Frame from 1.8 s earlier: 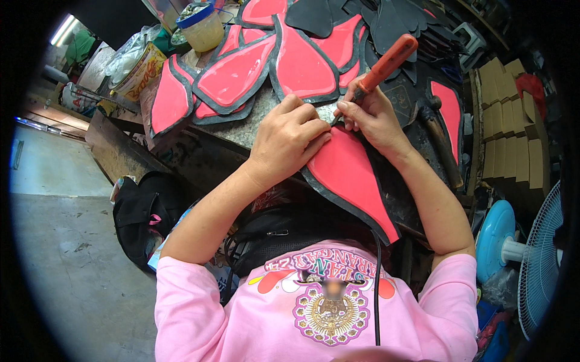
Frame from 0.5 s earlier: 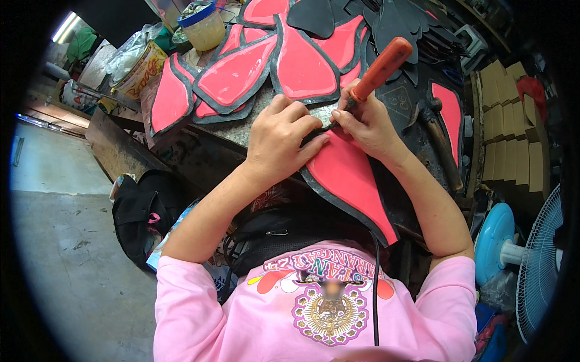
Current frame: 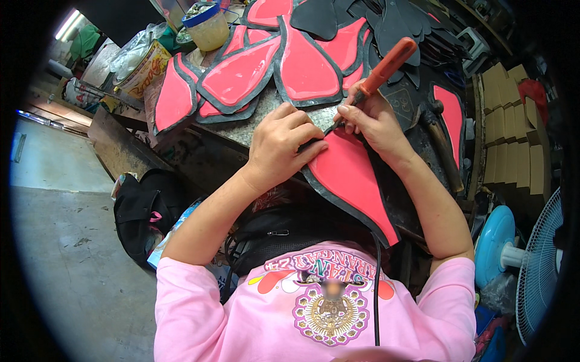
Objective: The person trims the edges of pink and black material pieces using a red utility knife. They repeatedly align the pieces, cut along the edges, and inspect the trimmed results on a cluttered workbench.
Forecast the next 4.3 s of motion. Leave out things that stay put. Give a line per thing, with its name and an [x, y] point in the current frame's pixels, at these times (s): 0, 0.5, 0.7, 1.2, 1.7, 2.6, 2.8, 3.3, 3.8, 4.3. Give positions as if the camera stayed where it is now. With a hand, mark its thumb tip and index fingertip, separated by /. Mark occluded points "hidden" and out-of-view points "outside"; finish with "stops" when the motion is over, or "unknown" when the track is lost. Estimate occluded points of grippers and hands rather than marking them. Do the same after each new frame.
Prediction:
red-handled pointed trimming tool: [372, 83] [371, 86] [369, 91] [367, 89] [366, 91] [369, 74] [384, 69] [383, 76] stops
right hand: [338, 110]/[344, 94] [336, 114]/[342, 98] [334, 118]/[339, 103] [331, 120]/[337, 104] [330, 122]/[337, 107] [383, 86]/[391, 84] [392, 79]/[399, 80] [375, 94]/[383, 94] [357, 146]/[374, 144] [356, 147]/[372, 147]

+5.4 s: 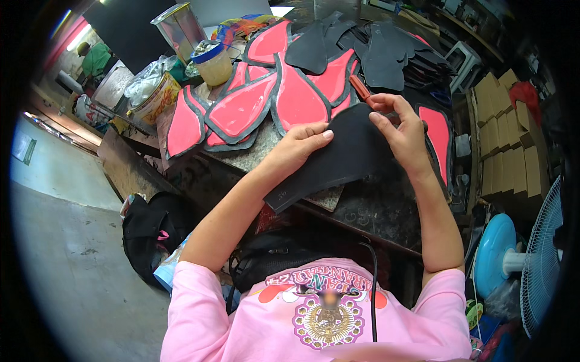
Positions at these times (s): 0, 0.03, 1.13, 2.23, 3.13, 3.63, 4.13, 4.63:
pink and black teardrop-shaped material piece: [337, 156] [337, 152] [343, 173] [353, 151] [350, 173] [338, 179] stops
left hand: [332, 130]/[340, 127] [332, 130]/[340, 129] [342, 151]/[342, 157] [316, 115]/[319, 104] [324, 140]/[319, 135] [306, 151]/[303, 149] [298, 158]/[300, 146] [310, 152]/[306, 139]
right hand: [369, 114]/[370, 98] [372, 109]/[373, 93] [358, 130]/[356, 130] [360, 132]/[357, 127] [345, 145]/[341, 142] [335, 151]/[334, 150] [333, 151]/[333, 152] [333, 151]/[331, 147]

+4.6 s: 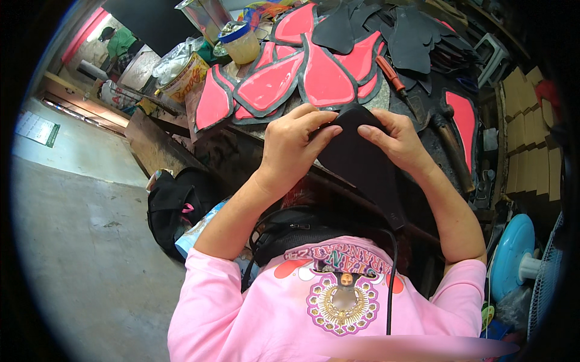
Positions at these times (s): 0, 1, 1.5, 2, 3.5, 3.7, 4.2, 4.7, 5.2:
pink and black teardrop-shaped material piece: [360, 158] [333, 138] [323, 161] [324, 163] [334, 144] [335, 143] [334, 143] [352, 124] [358, 107]
wooden-handled hammer: [451, 148] [451, 148] [452, 137] [389, 147] [398, 146] [427, 127] [400, 130] [402, 139] [419, 136]
left hand: [336, 130]/[332, 117] [343, 138]/[338, 112] [318, 147]/[326, 131] [320, 144]/[326, 128] [333, 125]/[337, 113] [333, 125]/[337, 113] [332, 126]/[336, 113] [355, 105]/[358, 95] [357, 84]/[357, 71]
right hand: [358, 131]/[357, 127] [346, 166]/[337, 135] [451, 146]/[459, 130] [398, 157]/[400, 132] [406, 155]/[407, 136] [427, 142]/[432, 122] [407, 136]/[409, 119] [405, 146]/[407, 125] [412, 141]/[408, 124]

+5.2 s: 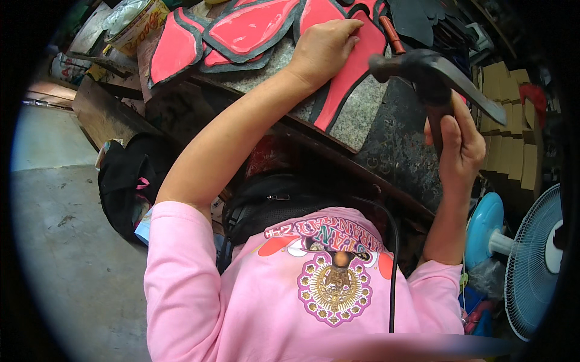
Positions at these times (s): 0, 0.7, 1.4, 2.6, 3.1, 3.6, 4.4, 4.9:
red-handled pointed trimming tool: [397, 45] [397, 45] [397, 45] [397, 45] [397, 52] [435, 32] [444, 62] [423, 51]
pink and black teardrop-shaped material piece: [355, 63] [360, 59] [366, 66] [363, 59] [365, 71] [367, 85] [361, 92] [343, 128]
wooden-handled hammer: [439, 110] [401, 139] [437, 132] hidden [453, 143] stops
left hand: [358, 39]/[360, 25] [357, 35]/[361, 21] [367, 42]/[373, 30] [360, 44]/[357, 4] [363, 51]/[368, 19] [367, 61]/[375, 40] [365, 67]/[371, 53] [338, 101]/[333, 93]
right hand: [429, 114]/[423, 94] [399, 141]/[400, 112] [437, 137]/[444, 120] [408, 62]/[412, 42] [406, 72]/[413, 67] [427, 55]/[426, 55] [417, 51]/[413, 47] [392, 58]/[393, 57]

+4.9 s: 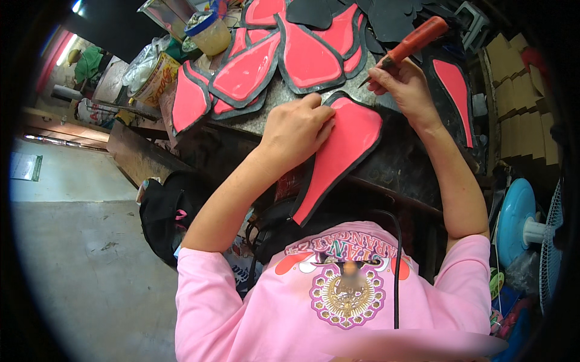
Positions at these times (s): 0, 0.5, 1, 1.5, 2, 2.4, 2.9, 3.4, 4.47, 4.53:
red-handled pointed trimming tool: [401, 52] [391, 63] [389, 54] [376, 56] [387, 54] [375, 57] [362, 47] [375, 49] stops
left hand: [333, 123]/[328, 116] [342, 106]/[339, 87] [340, 105]/[339, 94] [343, 106]/[338, 93] [340, 105]/[334, 95] [341, 107]/[335, 96] [342, 107]/[333, 97] [340, 107]/[333, 99] stops
right hand: [372, 69]/[374, 67] [363, 80]/[360, 73] [357, 75]/[365, 74] [347, 80]/[352, 71] [356, 68]/[363, 72] [345, 81]/[354, 77] [342, 75]/[347, 67] [347, 69]/[355, 72] stops

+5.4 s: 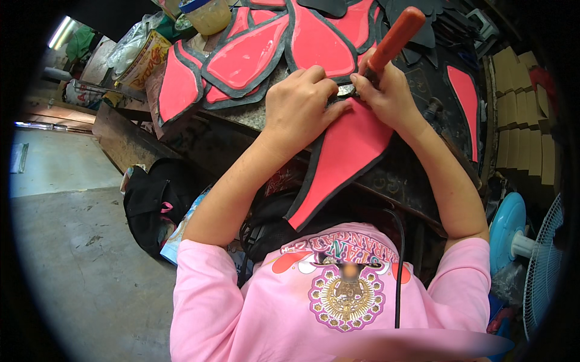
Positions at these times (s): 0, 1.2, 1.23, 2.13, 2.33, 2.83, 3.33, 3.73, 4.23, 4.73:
red-handled pointed trimming tool: [384, 54] [389, 58] [390, 58] [403, 47] [403, 54] [402, 56] [402, 56] [402, 56] [402, 56] hidden
pink and black teardrop-shaped material piece: [346, 149] [347, 153] [347, 153] [346, 147] [345, 147] [343, 145] [323, 103] [310, 171] [271, 165] [351, 111]
left hand: [344, 104]/[333, 93] [343, 111]/[339, 103] [343, 111]/[339, 103] [338, 101]/[337, 93] [336, 100]/[337, 94] [333, 94]/[332, 89] [284, 63]/[283, 61] [268, 122]/[246, 103] [217, 154]/[203, 138] [275, 124]/[286, 114]
right hand: [351, 77]/[359, 70] [354, 79]/[361, 80] [353, 80]/[360, 81] [407, 67]/[417, 63] [406, 62]/[416, 61] [355, 90]/[358, 89] [371, 48]/[364, 83] [368, 75]/[328, 170] [322, 150]/[305, 179] [377, 88]/[361, 72]

